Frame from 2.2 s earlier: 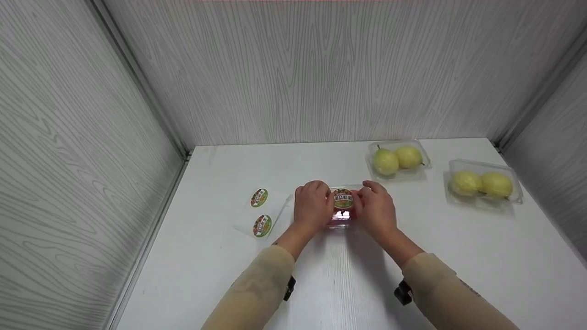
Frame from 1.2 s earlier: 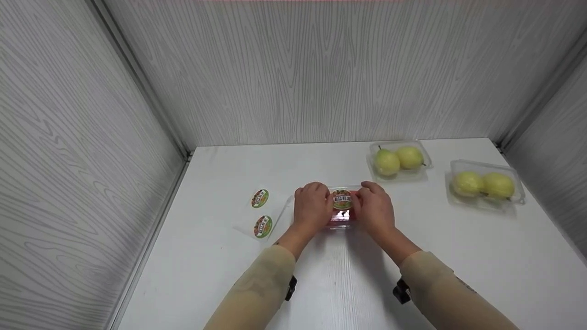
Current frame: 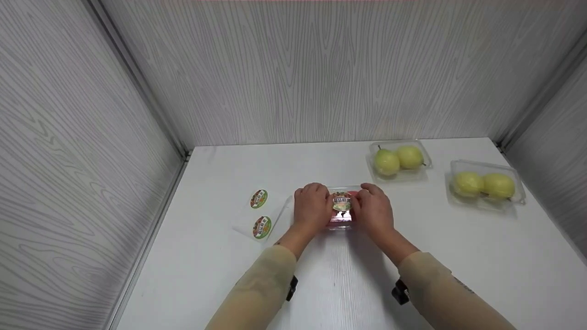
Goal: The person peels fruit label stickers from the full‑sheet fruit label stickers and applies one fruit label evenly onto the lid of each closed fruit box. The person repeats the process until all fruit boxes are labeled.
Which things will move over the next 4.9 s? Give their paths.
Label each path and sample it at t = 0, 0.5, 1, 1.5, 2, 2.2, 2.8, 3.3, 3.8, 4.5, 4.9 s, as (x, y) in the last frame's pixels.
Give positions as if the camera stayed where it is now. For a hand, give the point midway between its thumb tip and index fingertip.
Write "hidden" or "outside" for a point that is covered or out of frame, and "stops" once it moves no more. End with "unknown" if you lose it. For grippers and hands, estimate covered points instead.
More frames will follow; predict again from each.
right hand: (350, 196) (350, 196) (349, 196) (349, 196) (350, 196) (350, 196) (349, 189) stops

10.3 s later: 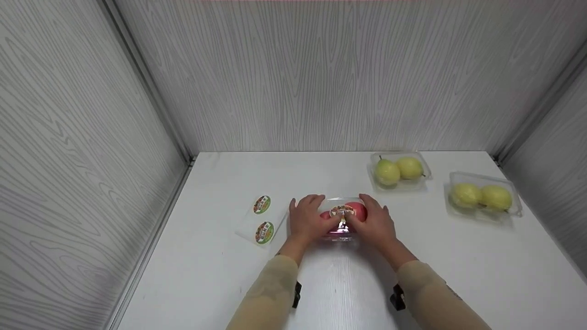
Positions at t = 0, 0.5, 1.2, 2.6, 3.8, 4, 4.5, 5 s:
clear plastic box of red fruit: (342, 219) (342, 219) (342, 219) (342, 219) (341, 217) (341, 215) (338, 208) (335, 199)
oval fruit label sticker: (343, 212) (343, 212) (342, 213) (342, 214) (341, 212) (341, 210) (338, 202) (335, 193)
left hand: (328, 201) (328, 201) (329, 201) (324, 216) (321, 221) (321, 218) (318, 209) (315, 200)
right hand: (350, 199) (350, 200) (352, 200) (359, 212) (361, 220) (360, 218) (356, 210) (353, 201)

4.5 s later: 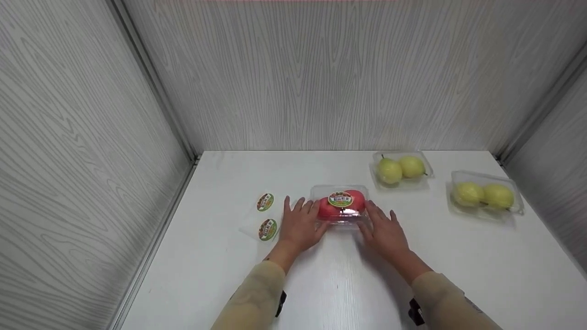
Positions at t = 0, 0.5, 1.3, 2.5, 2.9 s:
clear plastic box of red fruit: (340, 205) (337, 196) (330, 181) (301, 173) (294, 174)
oval fruit label sticker: (340, 200) (337, 191) (330, 176) (300, 168) (292, 168)
left hand: (320, 207) (318, 198) (312, 182) (283, 174) (275, 174)
right hand: (359, 208) (355, 198) (347, 181) (317, 172) (310, 172)

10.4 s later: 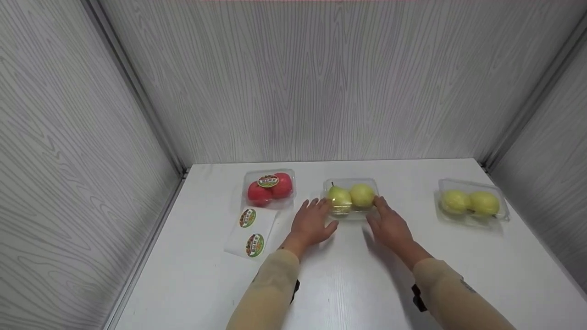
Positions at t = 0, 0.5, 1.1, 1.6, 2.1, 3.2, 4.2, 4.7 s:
clear plastic box of yellow pears: (350, 199) (345, 203) (339, 207) (335, 213) (332, 217) (330, 224) stops
left hand: (331, 207) (323, 210) (316, 216) (313, 221) (310, 226) (307, 235) (302, 230) (269, 219)
right hand: (369, 201) (362, 206) (357, 212) (354, 216) (350, 223) (349, 232) (348, 228) (329, 223)

